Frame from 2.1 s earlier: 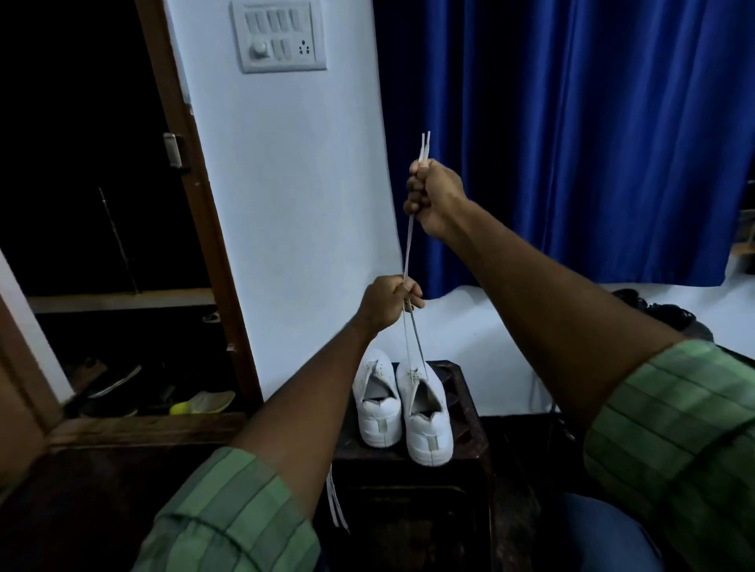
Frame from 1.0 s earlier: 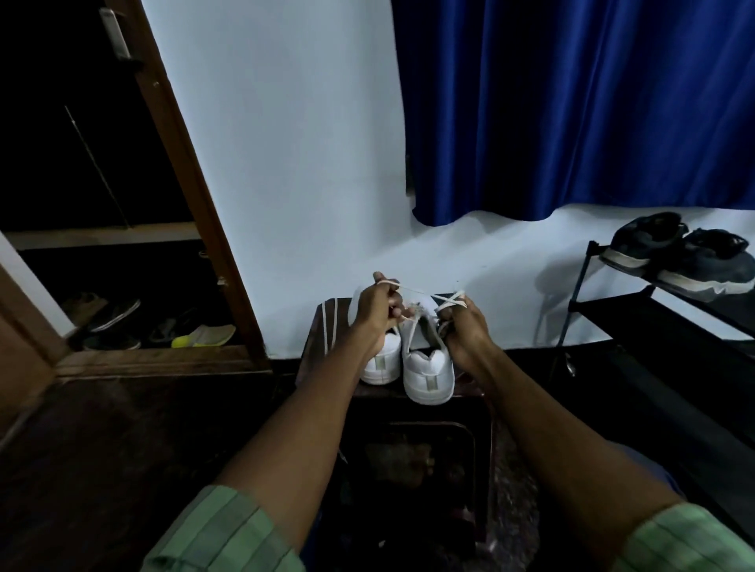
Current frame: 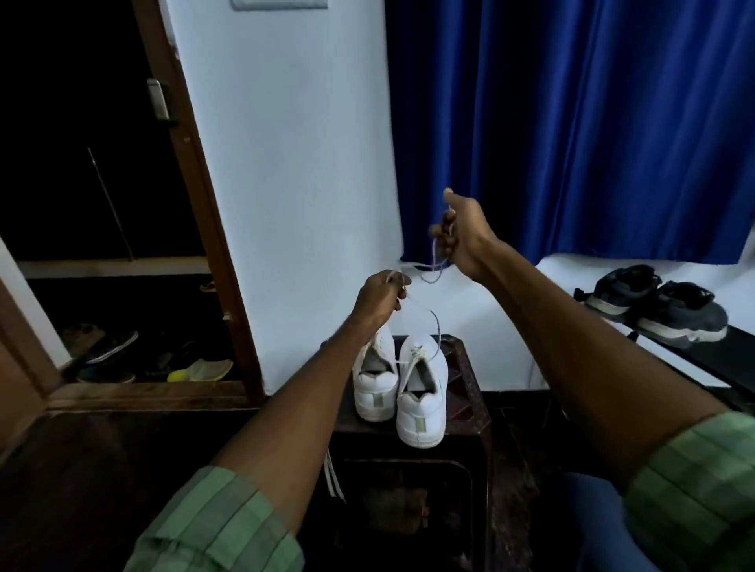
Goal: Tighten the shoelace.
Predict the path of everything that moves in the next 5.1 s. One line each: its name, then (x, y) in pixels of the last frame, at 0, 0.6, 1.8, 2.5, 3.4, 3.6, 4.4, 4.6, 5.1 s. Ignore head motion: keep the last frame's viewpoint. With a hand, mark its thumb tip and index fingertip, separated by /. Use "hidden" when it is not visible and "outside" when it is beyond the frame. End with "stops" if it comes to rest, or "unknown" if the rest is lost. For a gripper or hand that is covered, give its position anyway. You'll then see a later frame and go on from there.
white shoelace: (425, 278) (414, 234) (427, 206) (437, 216) (429, 296) (435, 304) (426, 376) stops
left hand: (395, 286)/(409, 288) (409, 194)/(425, 209) (409, 82)/(427, 92) (432, 241)/(438, 256) (418, 265)/(411, 266) (434, 336)/(440, 343) (429, 375)/(425, 367) (428, 378)/(426, 374) (410, 386)/(419, 385)
right hand: (446, 202)/(448, 220) (447, 130)/(420, 124) (425, 105)/(411, 122) (448, 116)/(426, 120) (435, 267)/(427, 280) (447, 271)/(434, 283) (424, 397)/(438, 401) (441, 379)/(439, 377) (438, 396)/(426, 398)

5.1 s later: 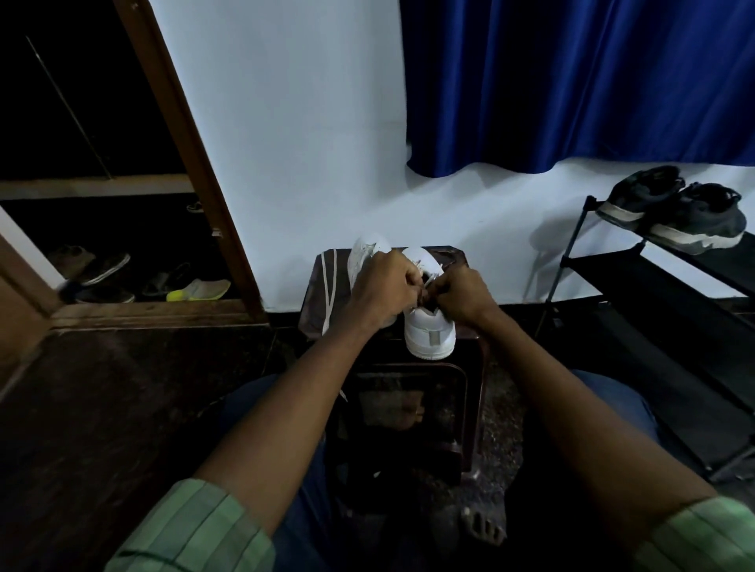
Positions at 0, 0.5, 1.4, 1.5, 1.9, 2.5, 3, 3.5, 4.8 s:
white shoelace: (426, 285) (424, 287) (420, 266) (421, 265) (418, 265) stops
white shoelace: (328, 301) (328, 301) (328, 301) (328, 301) (326, 314) (326, 313) (326, 311) (319, 268) (399, 227)
left hand: (410, 293)/(419, 291) (408, 298)/(413, 275) (407, 273)/(416, 263) (407, 271)/(417, 263) (339, 243)/(346, 244) (322, 285)/(313, 281) (329, 252)/(332, 259) (332, 233)/(348, 258) (376, 231)/(383, 232)
right hand: (439, 302)/(426, 304) (433, 295)/(430, 291) (430, 281)/(426, 280) (428, 280)/(427, 279) (388, 254)/(372, 252) (338, 273)/(337, 267) (322, 281)/(335, 272) (357, 213)/(338, 225) (417, 231)/(426, 233)

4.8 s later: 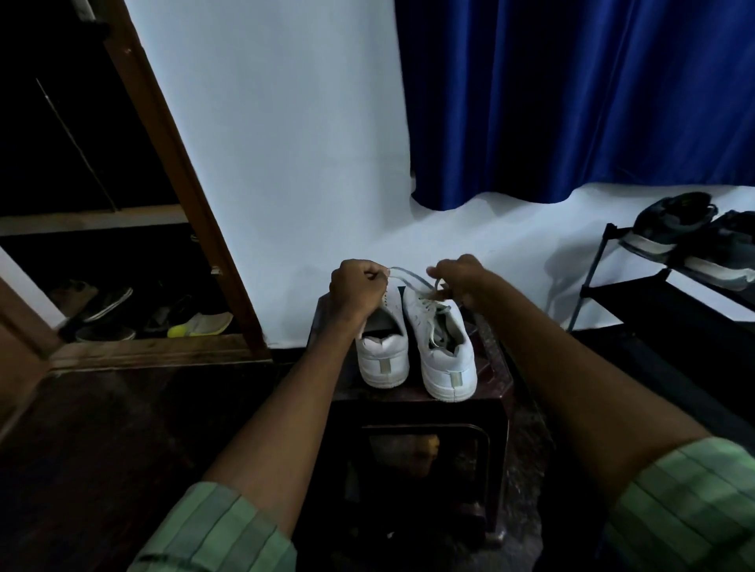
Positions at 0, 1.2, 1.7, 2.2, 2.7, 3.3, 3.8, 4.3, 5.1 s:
white shoelace: (408, 274) (421, 271) (397, 286) (389, 289) (380, 282) (374, 285) (366, 290) (367, 290) (354, 289)
left hand: (382, 276)/(390, 278) (372, 290)/(384, 289) (381, 299)/(384, 297) (381, 289)/(386, 283) (368, 286)/(378, 289) (370, 303)/(364, 307) (359, 304)/(359, 301) (356, 304)/(364, 298) (323, 269)/(333, 265)
right hand: (427, 275)/(438, 276) (437, 274)/(432, 280) (408, 291)/(395, 291) (405, 288)/(395, 288) (383, 282)/(377, 280) (377, 287)/(378, 287) (376, 294)/(380, 298) (378, 291)/(377, 294) (373, 298)/(378, 284)

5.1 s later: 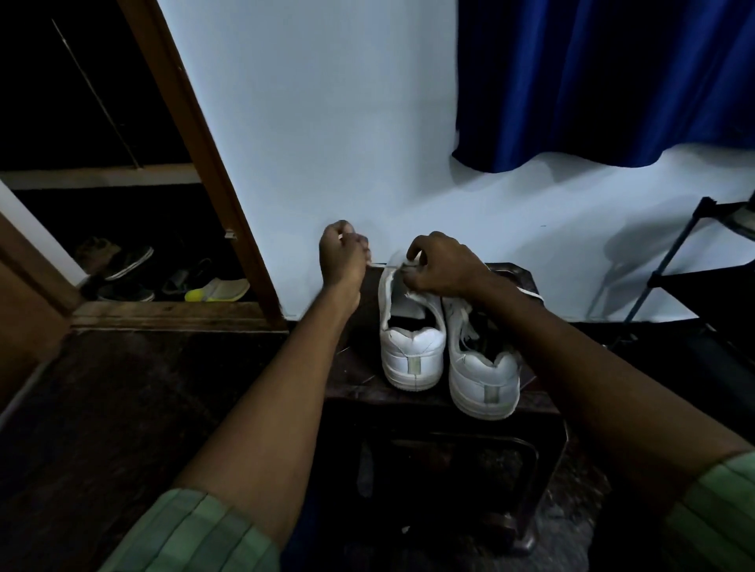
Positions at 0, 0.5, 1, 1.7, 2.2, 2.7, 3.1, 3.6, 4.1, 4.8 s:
white shoelace: (383, 265) (382, 250) (396, 257) (385, 249) (398, 250) (430, 254) (395, 263) (414, 260) (418, 246) (430, 244)
left hand: (347, 239)/(359, 235) (357, 219)/(369, 235) (390, 240)/(378, 272) (372, 226)/(370, 242) (368, 216)/(382, 236) (391, 260)/(378, 277) (378, 228)/(380, 248) (388, 215)/(395, 241) (399, 215)/(389, 255) (400, 233)/(406, 255)
right hand: (406, 278)/(412, 261) (406, 280)/(411, 262) (406, 280)/(411, 262) (405, 282)/(411, 262) (425, 264)/(434, 265) (441, 238)/(452, 248) (412, 282)/(427, 281) (421, 246)/(429, 257) (442, 209)/(436, 215) (465, 221)/(462, 211)

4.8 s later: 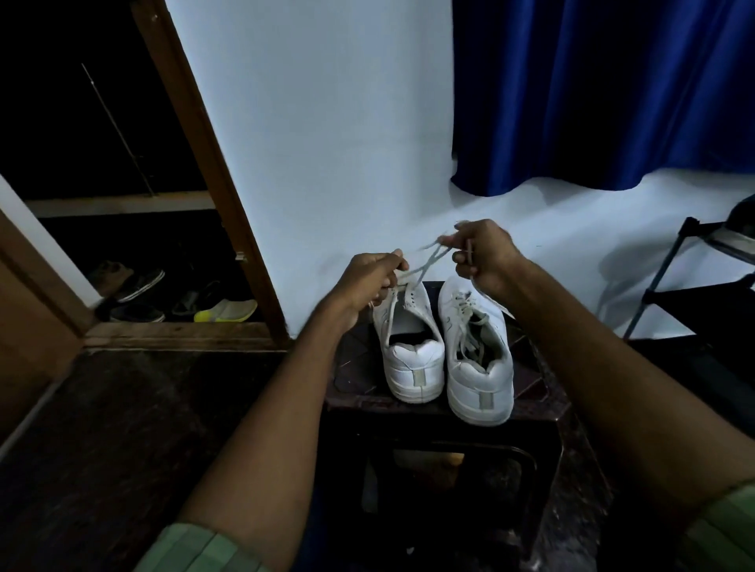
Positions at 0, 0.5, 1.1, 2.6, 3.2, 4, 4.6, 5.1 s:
white shoelace: (427, 262) (432, 264) (436, 265) (414, 270) (414, 271) (396, 263) (386, 253) (394, 252)
left hand: (399, 252)/(405, 272) (417, 262)/(423, 286) (418, 258)/(429, 279) (402, 234)/(409, 259) (415, 243)/(412, 247) (392, 248)/(403, 240) (385, 232)/(374, 231) (387, 238)/(383, 229)
right hand: (458, 240)/(455, 232) (447, 235)/(454, 225) (447, 237)/(450, 228) (427, 254)/(419, 266) (422, 252)/(414, 265) (407, 270)/(410, 267) (408, 269)/(401, 271) (411, 246)/(395, 264)

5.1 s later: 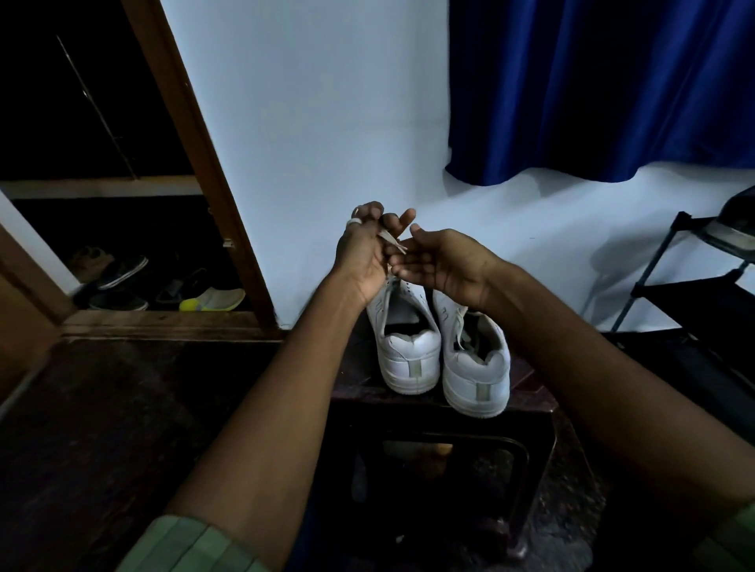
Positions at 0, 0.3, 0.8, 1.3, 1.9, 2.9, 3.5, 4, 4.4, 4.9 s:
white shoelace: (390, 239) (394, 240) (417, 221) (406, 249) (403, 253) (415, 273) (392, 263) (389, 276) (390, 271) (397, 259)
left hand: (383, 225)/(380, 215) (389, 226)/(393, 218) (371, 238)/(376, 235) (378, 222)/(391, 231) (386, 223)/(400, 242) (419, 292)/(412, 271) (395, 285)/(394, 282) (405, 279)/(401, 283) (419, 282)/(402, 280) (420, 294)/(393, 269)
right hand: (409, 233)/(392, 252) (401, 253)/(396, 253) (455, 202)/(458, 205) (423, 232)/(431, 261) (404, 255)/(431, 278) (418, 285)/(439, 271) (389, 276)/(395, 290) (394, 270)/(406, 265) (404, 267)/(412, 266) (410, 257)/(410, 255)

